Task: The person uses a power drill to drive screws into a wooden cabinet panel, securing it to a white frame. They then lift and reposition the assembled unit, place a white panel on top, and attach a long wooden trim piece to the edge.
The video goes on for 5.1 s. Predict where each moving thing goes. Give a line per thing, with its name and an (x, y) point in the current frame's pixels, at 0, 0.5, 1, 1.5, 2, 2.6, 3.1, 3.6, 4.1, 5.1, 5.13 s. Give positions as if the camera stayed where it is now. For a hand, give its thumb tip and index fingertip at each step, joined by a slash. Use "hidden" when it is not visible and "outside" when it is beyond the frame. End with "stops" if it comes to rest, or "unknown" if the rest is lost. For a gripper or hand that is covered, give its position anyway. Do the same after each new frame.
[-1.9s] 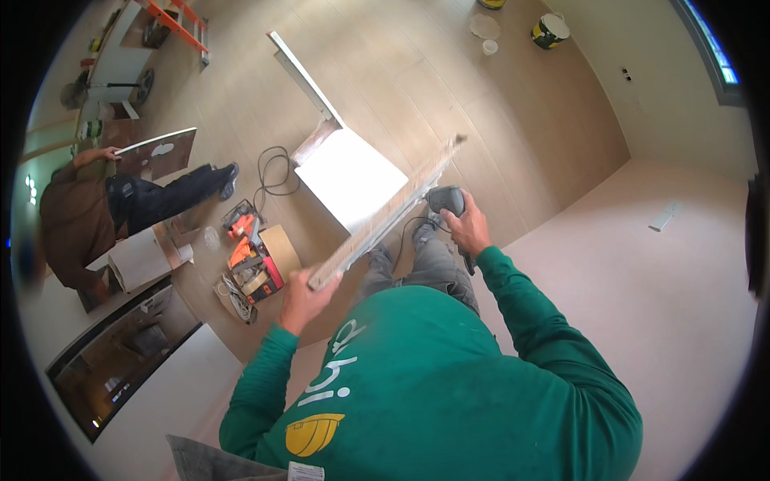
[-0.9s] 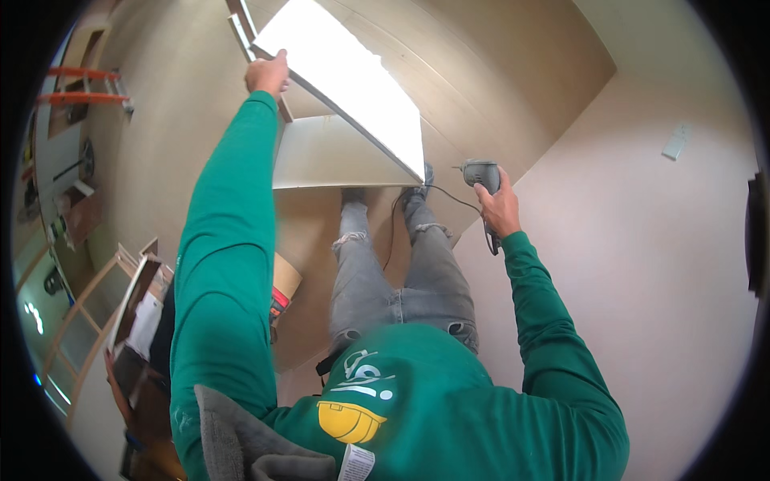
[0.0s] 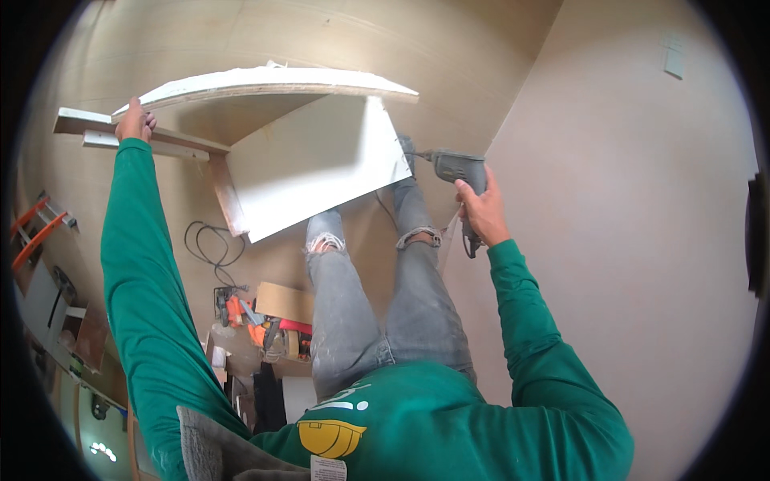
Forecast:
gray corded power drill: (461, 170) (470, 203) (461, 199) (457, 203) (387, 264) (351, 271) (365, 269) (367, 272) (365, 265) stops
white plywood panel with chipped edge: (271, 84) (271, 140) (264, 325) (238, 351) (224, 322) (214, 297) stops
white panel with printed tan backing: (313, 159) (313, 159) (313, 159) (313, 159) (313, 159) (313, 159) (308, 166) (312, 160) (303, 174) (261, 232) (262, 234)
short paint-stained brown board: (225, 195) hidden hidden hidden hidden hidden (239, 209) (244, 204) (231, 217) hidden hidden
long white and brown wooden trim: (150, 136) (150, 136) (150, 136) (150, 136) (150, 136) (150, 136) (189, 189) (198, 204) (170, 159) (190, 186) (201, 182)
left hand: (139, 96)/(143, 108) (218, 197)/(229, 195) (279, 381)/(283, 366) (243, 395)/(244, 387) (248, 344)/(249, 334) (273, 309)/(276, 298) (314, 204)/(311, 204) (335, 189)/(351, 191) (309, 198)/(315, 189) (273, 282)/(275, 268) (274, 286)/(277, 271)
right hand: (459, 181)/(476, 163) (468, 214)/(480, 203) (462, 209)/(468, 190) (457, 212)/(462, 192) (390, 279)/(392, 250) (352, 283)/(360, 262) (366, 279)/(375, 259) (364, 282)/(371, 260) (364, 276)/(370, 255) (361, 270)/(370, 249) (360, 270)/(369, 250)

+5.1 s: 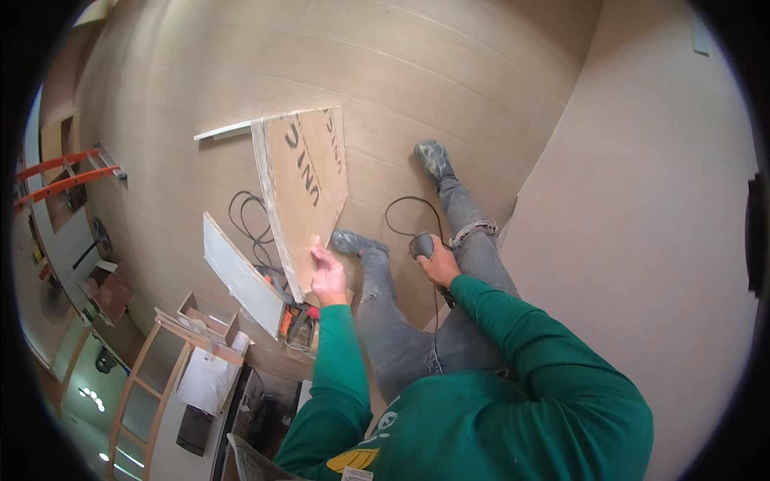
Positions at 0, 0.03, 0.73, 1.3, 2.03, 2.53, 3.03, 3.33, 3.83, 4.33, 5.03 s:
gray corded power drill: (422, 247) (422, 248) (421, 243) (425, 225) (454, 128) (456, 161) (479, 124) (444, 166) (387, 233) (391, 227) (371, 225)
white panel with printed tan backing: (303, 186) (303, 190) (306, 200) (319, 207) (341, 309) (378, 295) (382, 236) (338, 229) (325, 278) stops
short paint-stained brown board: hidden hidden hidden hidden (402, 155) (354, 241) (365, 188) (376, 260) (345, 310) (357, 317) (347, 315)
long white and brown wooden trim: (235, 129) (247, 127) (251, 116) (256, 91) (219, 109) (176, 208) (225, 185) (236, 247) (226, 320) (214, 330) (207, 321)
left hand: (307, 259)/(314, 241) (309, 264)/(315, 246) (316, 118)/(296, 111) (275, 235)/(265, 227) (284, 384)/(272, 379) (259, 354)/(259, 339) (296, 257)/(290, 250) (322, 260)/(314, 247) (262, 320)/(273, 303) (271, 313)/(284, 308) (257, 314)/(271, 303)
right hand: (420, 259)/(434, 236) (419, 260)/(434, 237) (420, 254)/(435, 232) (423, 235)/(435, 220) (469, 140)/(459, 131) (464, 184)/(461, 156) (483, 156)/(491, 126) (453, 203)/(465, 168) (401, 263)/(408, 229) (396, 245)/(399, 210) (382, 246)/(379, 213)

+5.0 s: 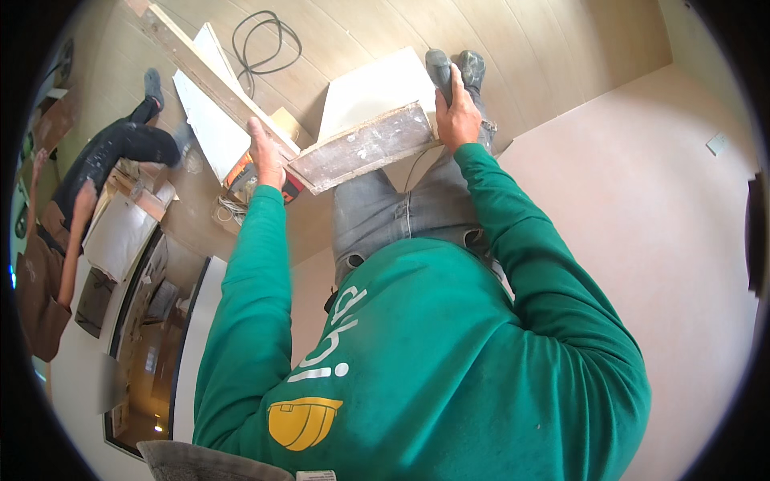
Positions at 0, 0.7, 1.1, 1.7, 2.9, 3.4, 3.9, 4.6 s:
gray corded power drill: (440, 72) (410, 85) (384, 94) (395, 73) (407, 71) (411, 68) stops
white panel with printed tan backing: (377, 96) (366, 98) (367, 116) (365, 118) (370, 100) (364, 91) (364, 89) (369, 88)
short paint-stained brown board: (363, 147) (352, 153) (339, 164) (333, 166) (346, 138) (346, 133) (349, 133) (359, 133)
long white and brown wooden trim: (214, 87) (210, 80) (230, 72) (225, 47) (272, 6) outside stops
left hand: (250, 120)/(259, 122) (422, 135)/(402, 129) (419, 167)/(404, 167) (412, 190)/(408, 175) (426, 169)/(411, 159) (422, 145)/(402, 138) (421, 142)/(400, 131) (419, 133)/(398, 127)
right hand: (438, 94)/(456, 66) (418, 113)/(406, 83) (394, 127)/(372, 107) (399, 114)/(378, 90) (396, 108)/(382, 84) (385, 102)/(381, 75) stops

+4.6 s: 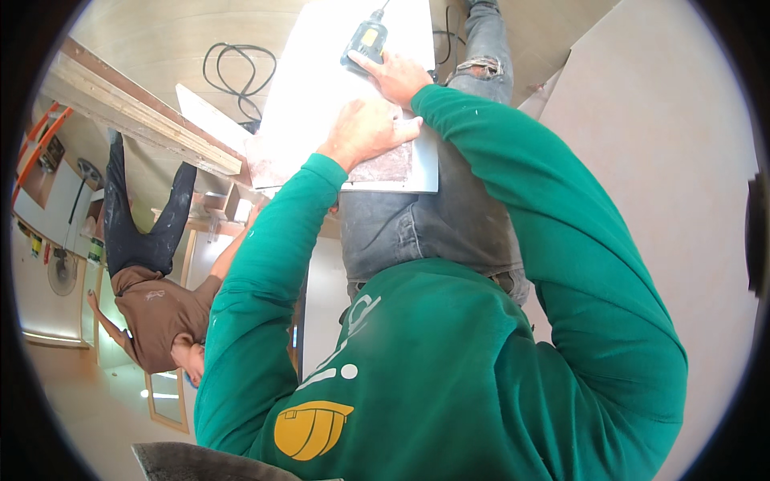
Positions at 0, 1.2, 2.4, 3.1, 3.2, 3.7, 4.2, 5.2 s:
gray corded power drill: (366, 43) outside outside stops
white panel with printed tan backing: (339, 90) (343, 75) (330, 99) (344, 89) (345, 85) (372, 82) (332, 98) (309, 119)
short paint-stained brown board: (343, 162) (326, 157) (343, 157) (357, 154) (356, 153) (357, 162) (363, 157) (346, 166)
long white and brown wooden trim: (142, 114) (205, 48) (216, 174) (234, 116) (247, 107) (300, 73) (172, 245) (181, 246)
left hand: (416, 127)/(390, 127) (396, 125)/(380, 132) (146, 84)/(145, 81) (173, 32)/(182, 43) (189, 15)/(195, 27) (284, 1)/(275, 2) (132, 274)/(128, 234) (135, 289)/(135, 260)
right hand: (372, 76)/(351, 55) outside (329, 147)/(353, 127) (349, 134)/(380, 133) (348, 134)/(379, 132) (350, 137)/(379, 136) (353, 134)/(383, 132) (284, 164)/(303, 137)

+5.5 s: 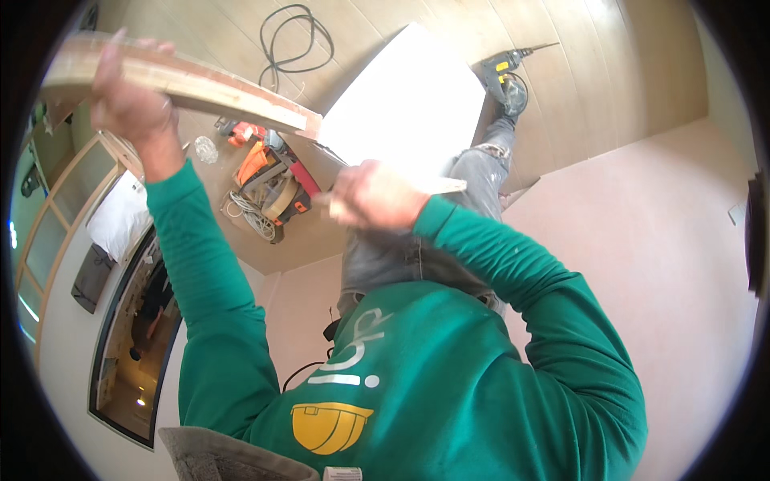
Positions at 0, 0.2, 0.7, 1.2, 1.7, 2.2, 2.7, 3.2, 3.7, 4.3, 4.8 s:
short paint-stained brown board: (391, 192) (463, 132) (434, 71) (481, 34) (464, 26) (375, 113) (369, 86) (342, 95) (329, 94) (356, 72) (369, 70)
long white and brown wooden trim: (186, 84) (203, 58) (187, 65) (135, 165) (134, 107) (149, 98) (152, 153) (203, 302) (202, 246) (260, 240) (225, 235)
left hand: (109, 54)/(126, 33) (142, 5)/outside (93, 42)/(135, 2) (70, 186)/(89, 150) (80, 56)/(94, 63) (100, 91)/(150, 45) (154, 158)/(167, 119) (198, 299)/(194, 279) (178, 246)/(188, 247) (229, 255)/(239, 246) (195, 245)/(205, 234)
right hand: (339, 213)/(346, 196) (482, 112)/(492, 96) (496, 53)/(506, 45) (571, 4)/outside outside/(498, 6) (403, 81)/(404, 95) (368, 79)/(385, 79) (330, 97)/(347, 86) (324, 102)/(333, 90) (335, 55)/(353, 45) (358, 54)/(381, 47)

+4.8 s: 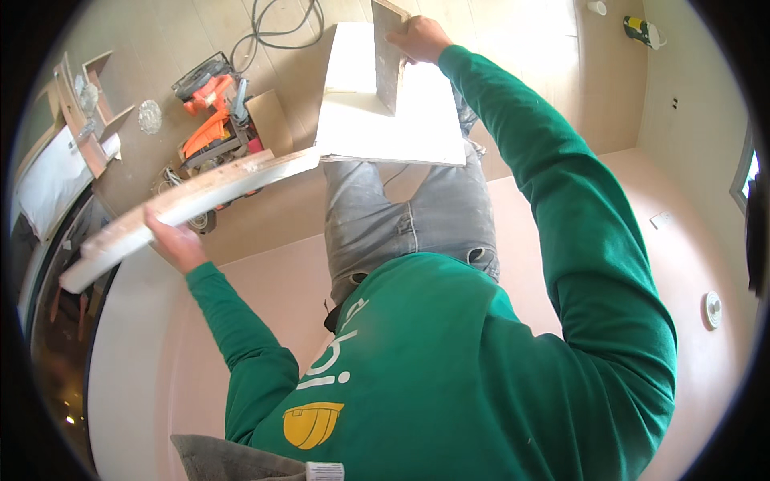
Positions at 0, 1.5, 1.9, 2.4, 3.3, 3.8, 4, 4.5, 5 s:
white panel with printed tan backing: (387, 102) (387, 102) (387, 102) (288, 86) (336, 47) (308, 20) (276, 7) (233, 10) (211, 31)
short paint-stained brown board: (389, 54) (407, 19) (373, 33) (468, 47) (407, 21) outside outside (413, 1) (471, 122)
long white and brown wooden trim: (180, 202) (275, 216) (305, 202) (240, 233) (225, 36) (60, 155) (45, 144) (40, 163) (87, 104)
left hand: (146, 209)/(155, 200) (235, 238)/(245, 229) (271, 231)/(279, 221) (207, 258)/(215, 248) (252, 42)/(247, 43) unknown
right hand: (389, 38)/(403, 39) (395, 5)/(410, 4) (349, 30)/(361, 24) (464, 55)/(478, 65) (400, 33)/(405, 39) outside outside (428, 9)/(422, 26) (468, 136)/(469, 145)

